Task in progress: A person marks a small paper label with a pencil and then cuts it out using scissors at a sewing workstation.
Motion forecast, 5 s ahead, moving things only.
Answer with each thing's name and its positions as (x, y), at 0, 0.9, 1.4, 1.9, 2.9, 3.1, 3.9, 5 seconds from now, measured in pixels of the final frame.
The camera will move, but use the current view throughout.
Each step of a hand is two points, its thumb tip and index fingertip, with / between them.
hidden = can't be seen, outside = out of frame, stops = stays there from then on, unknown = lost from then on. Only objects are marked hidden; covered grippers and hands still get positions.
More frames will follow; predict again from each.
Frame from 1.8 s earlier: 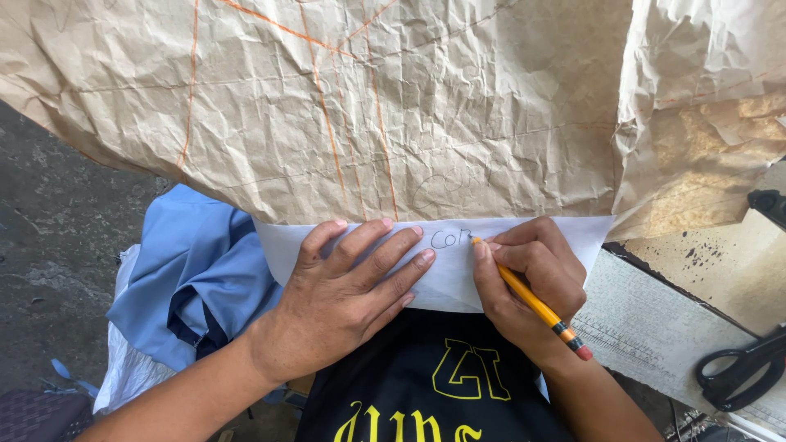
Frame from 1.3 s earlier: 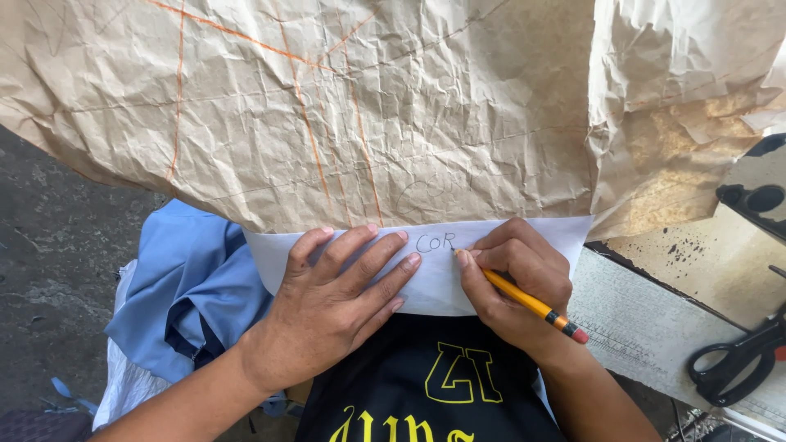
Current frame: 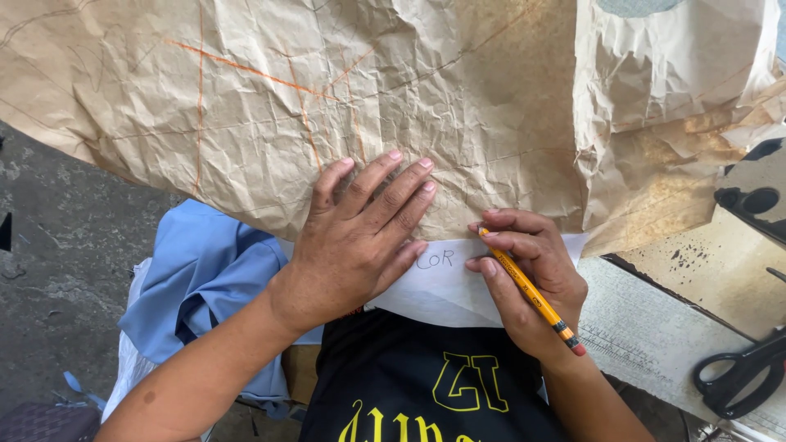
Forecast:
yellow pencil: (529, 290) (529, 302) (529, 304) (521, 310) (545, 313) (539, 308) (577, 294) (370, 226)
white paper label strip: (430, 282) (425, 286) (424, 289) (426, 286) (451, 282) (448, 283) (428, 312) outside
wrinkled brown pattern paper: (399, 123) (402, 131) (402, 131) (402, 131) (402, 131) (402, 131) (402, 131) (280, 228)
left hand: (424, 237)/(430, 187) (432, 272)/(436, 262) (431, 272)/(438, 262) (432, 272)/(438, 262) (434, 272)/(441, 260) (434, 273)/(441, 262) (321, 273)/(338, 244) outside/(137, 419)
right hand: (483, 258)/(486, 240) (476, 261)/(490, 269) (472, 262)/(489, 278) (474, 261)/(490, 278) (500, 259)/(513, 276) (499, 254)/(515, 277) (532, 246)/(539, 260) (341, 242)/(363, 184)

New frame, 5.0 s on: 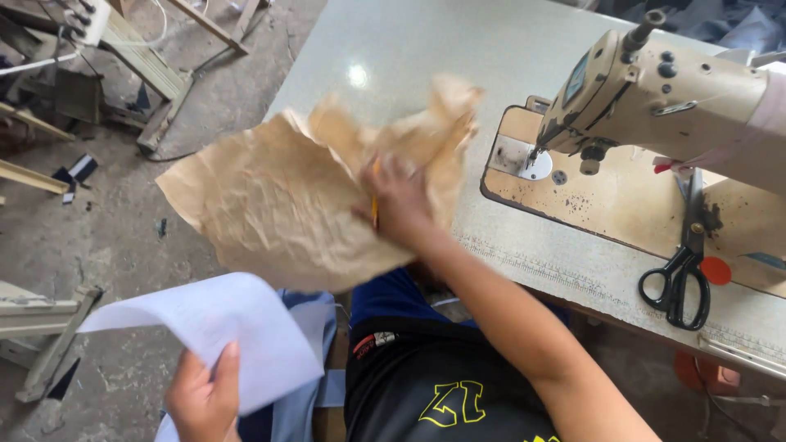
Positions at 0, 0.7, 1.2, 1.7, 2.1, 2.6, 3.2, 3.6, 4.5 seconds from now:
yellow pencil: (375, 196) (612, 417) (602, 396) (601, 392) (600, 380) (599, 409) (610, 414) (742, 382) (601, 359)
white paper label strip: (221, 325) (419, 146) (401, 142) (415, 182) (441, 167) (481, 161) (510, 167) stops
wrinkled brown pattern paper: (325, 196) (550, 353) (532, 345) (512, 342) (523, 336) (526, 363) (537, 358) (664, 338) (589, 296)
left hand: (230, 346)/(219, 328) (418, 114)/(413, 65) (466, 120)/(458, 102) (427, 191)/(428, 153) (463, 131)/(465, 109) (510, 181)/(508, 128) (531, 203)/(523, 151) (685, 384)/(777, 372) (570, 305)/(581, 294)
right hand: (359, 209)/(369, 169) (594, 385)/(596, 372) (580, 364)/(572, 351) (576, 373)/(575, 355) (578, 368)/(577, 349) (573, 385)/(573, 366) (584, 394)/(582, 371) outside (553, 325)/(578, 280)

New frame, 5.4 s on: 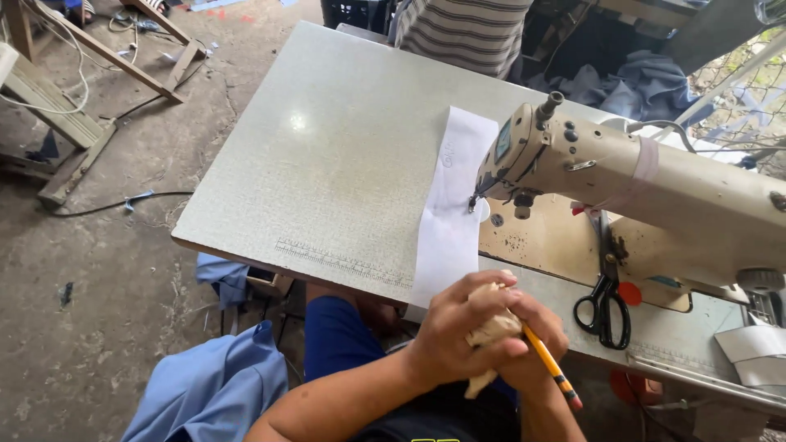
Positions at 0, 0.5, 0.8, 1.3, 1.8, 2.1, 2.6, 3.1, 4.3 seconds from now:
yellow pencil: (544, 354) (560, 341) (557, 316) (507, 303) (450, 288) (492, 318) (418, 305) (455, 297) (473, 307)
wrinkled brown pattern paper: (491, 325) (409, 326) (407, 363) (397, 382) (457, 301) (488, 318) (540, 327) (502, 330) (535, 308)
left hand: (526, 352)/(516, 303) (418, 306)/(414, 297) (434, 336)/(417, 334) (439, 337)/(447, 331) (488, 368)/(471, 346) (490, 397)/(512, 369) (426, 328)/(433, 351) (479, 332)/(480, 326) (493, 359)/(501, 316)
right hand: (496, 327)/(506, 302) (531, 312)/(530, 278) (515, 321)/(500, 315) (439, 338)/(452, 328) (481, 371)/(466, 276) (541, 338)/(468, 285) (553, 295)/(544, 319) (505, 364)/(505, 303) (579, 309)/(539, 286)

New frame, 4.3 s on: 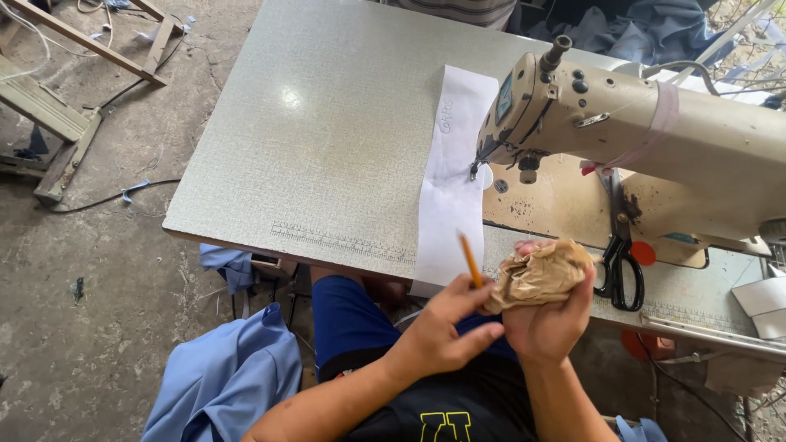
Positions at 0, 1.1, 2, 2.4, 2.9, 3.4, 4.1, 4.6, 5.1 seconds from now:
yellow pencil: (475, 277) (497, 299) (476, 309) (484, 305) (475, 283) (462, 297) (489, 300) (477, 288) (376, 218)
wrinkled brown pattern paper: (540, 275) (526, 298) (531, 299) (512, 289) (509, 297) (537, 299) (517, 290) (497, 302) (560, 267)
left hand: (498, 330)/(505, 285) (500, 380)/(520, 286) (489, 346)/(499, 319) (503, 363)/(509, 308) (491, 355)/(505, 297) (471, 345)/(483, 317) (502, 358)/(511, 306) (486, 348)/(499, 304) (386, 247)/(392, 248)
right hand: (588, 274)/(544, 252) (521, 308)/(525, 265) (542, 269)/(525, 279) (539, 268)/(522, 264) (498, 344)/(495, 279) (550, 263)/(534, 295) (538, 255)/(519, 262) (491, 332)/(484, 270) (565, 237)/(552, 264)

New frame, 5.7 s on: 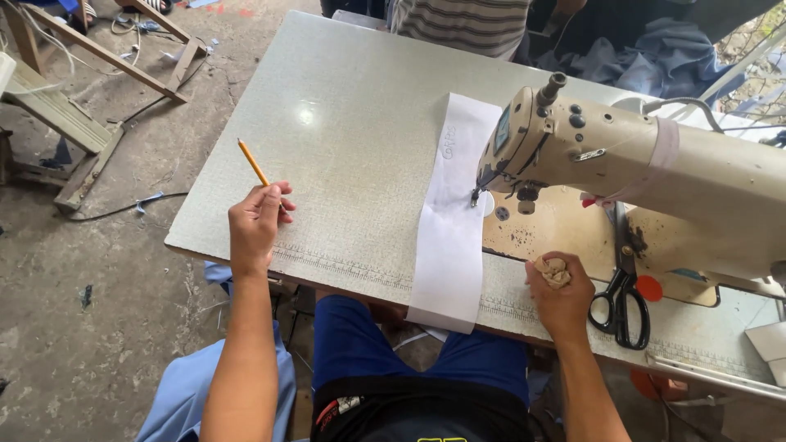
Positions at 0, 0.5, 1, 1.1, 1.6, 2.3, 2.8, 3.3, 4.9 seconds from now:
yellow pencil: (263, 179) (263, 179) (276, 178) (283, 178) (352, 105) (339, 91) stops
wrinkled brown pattern paper: (554, 273) (565, 278) (561, 279) (562, 277) (553, 280) (549, 285) (567, 268) (632, 329) hidden
left hand: (276, 186)/(289, 184) (276, 186)/(288, 183) (294, 191)/(303, 186) (301, 185)/(302, 194) (362, 105)/(350, 126) (350, 93)/(349, 120) (351, 94)/(356, 113) (337, 98)/(345, 111) (346, 94)/(354, 109)
right hand: (526, 264)/(541, 258) (542, 258)/(536, 267) (568, 263)/(551, 267) (592, 266)/(555, 266) (553, 256)/(545, 250) (561, 248)/(543, 280) (540, 255)/(548, 251) (672, 301)/(634, 323) unknown

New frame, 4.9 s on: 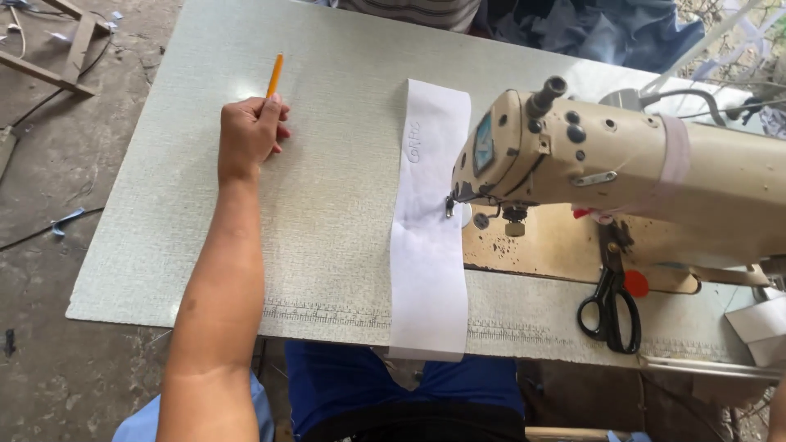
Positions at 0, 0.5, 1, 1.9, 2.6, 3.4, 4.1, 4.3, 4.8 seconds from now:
yellow pencil: (270, 96) (273, 95) (266, 95) (502, 402) (702, 341) (681, 277) stops
white paper label strip: (427, 221) (427, 221) (427, 221) (427, 221) (427, 221) (379, 266) (298, 274) (302, 273) (319, 288)
black tailor's scissors: (610, 282) (610, 282) (610, 282) (610, 282) (610, 282) (610, 282) (608, 271) (609, 272) (559, 388)
left hand: (275, 95)/(289, 111) (275, 96)/(292, 110) (272, 100)/(285, 101) (464, 416)/(487, 398) (344, 347)/(353, 347) (303, 407)/(307, 391) (325, 297)/(316, 284) (332, 299)/(322, 286) (324, 339)/(331, 310)

